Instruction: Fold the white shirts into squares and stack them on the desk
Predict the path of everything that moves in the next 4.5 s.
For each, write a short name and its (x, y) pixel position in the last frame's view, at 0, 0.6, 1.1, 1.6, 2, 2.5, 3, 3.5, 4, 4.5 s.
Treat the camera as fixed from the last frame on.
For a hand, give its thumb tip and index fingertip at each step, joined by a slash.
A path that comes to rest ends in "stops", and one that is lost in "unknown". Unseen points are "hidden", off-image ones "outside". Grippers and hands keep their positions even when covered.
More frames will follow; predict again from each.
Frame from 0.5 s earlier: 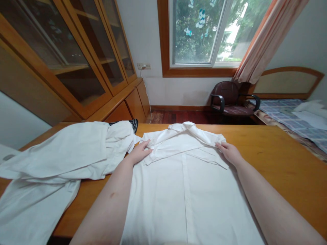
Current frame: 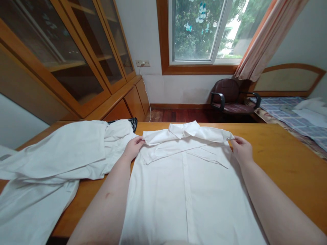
left hand: (145, 142)/(146, 141) (141, 141)/(142, 148) (142, 149)/(143, 146) (143, 150)/(144, 145) (145, 144)/(147, 141) (142, 143)/(142, 141) (141, 145)/(143, 142) (141, 148)/(144, 142) (142, 144)/(142, 141) (153, 148)/(151, 138)
right hand: (229, 140)/(228, 139) (226, 144)/(228, 145) (227, 150)/(228, 144) (229, 148)/(230, 151) (231, 146)/(232, 148) (233, 145)/(232, 150) (233, 149)/(234, 151) (232, 150)/(234, 152) (220, 152)/(222, 143) (218, 153)/(222, 143)

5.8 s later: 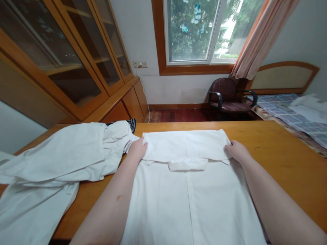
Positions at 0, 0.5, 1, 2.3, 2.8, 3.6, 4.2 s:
left hand: (146, 142)/(142, 138) (146, 132)/(144, 132) (144, 133)/(144, 130) (144, 134)/(145, 130) (143, 135)/(143, 131) (163, 139)/(159, 131) (165, 138)/(160, 130)
right hand: (226, 145)/(227, 146) (222, 130)/(223, 134) (224, 130)/(225, 126) (223, 137)/(222, 130) (223, 134)/(223, 131) (207, 137)/(212, 130) (211, 135)/(217, 129)

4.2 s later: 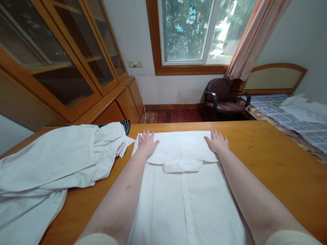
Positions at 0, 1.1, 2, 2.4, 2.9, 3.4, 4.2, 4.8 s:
white collared shirt: (183, 184) (186, 187) (188, 191) (185, 185) (184, 182) (184, 178) (185, 174) (184, 171)
left hand: (160, 140)/(155, 132) (196, 171)/(196, 170) (204, 177)/(203, 169) (191, 163)/(190, 150) (159, 140)/(156, 133) (151, 134)/(145, 129) (147, 133)/(138, 127) (144, 132)/(142, 126)

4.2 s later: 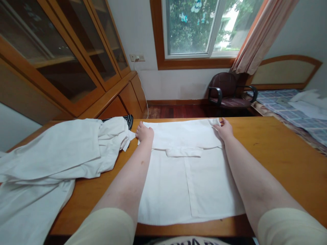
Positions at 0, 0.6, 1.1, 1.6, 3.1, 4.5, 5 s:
white collared shirt: (186, 169) (186, 166) (186, 160) (187, 170) (189, 170) (189, 162) (188, 164)
left hand: (149, 127)/(141, 122) (146, 127)/(144, 121) (142, 125)/(144, 119) (144, 139)/(142, 137) (143, 142)/(145, 138) (145, 148)/(146, 146) (141, 162)/(145, 154)
right hand: (214, 125)/(221, 118) (218, 122)/(219, 122) (223, 118)/(225, 118) (227, 136)/(231, 135) (234, 141)/(234, 141) unknown

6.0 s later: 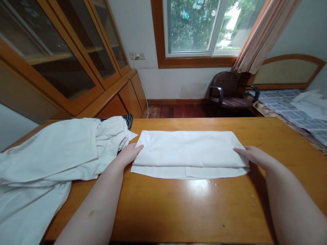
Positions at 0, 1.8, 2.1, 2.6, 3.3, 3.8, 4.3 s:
white collared shirt: (189, 154) (189, 156) (190, 151) stops
left hand: (144, 146)/(141, 148) (141, 158)/(137, 156) (142, 151)/(138, 151) (140, 160)/(134, 160) (137, 165)/(135, 159) (142, 156)/(133, 161) (137, 164)/(130, 163)
right hand: (232, 150)/(237, 156) (237, 160)/(240, 164) (238, 150)/(238, 155) (236, 149)/(242, 157) (237, 149)/(244, 156) (238, 149)/(242, 156) (241, 151)/(242, 157)

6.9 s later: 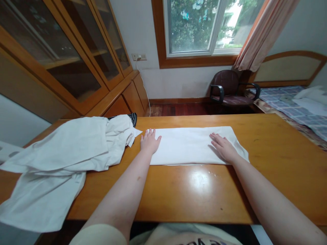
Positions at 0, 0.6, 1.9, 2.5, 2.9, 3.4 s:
right hand: (212, 142)/(210, 135) (172, 144)/(174, 132) (166, 152)/(172, 139) (218, 148)/(224, 139) unknown

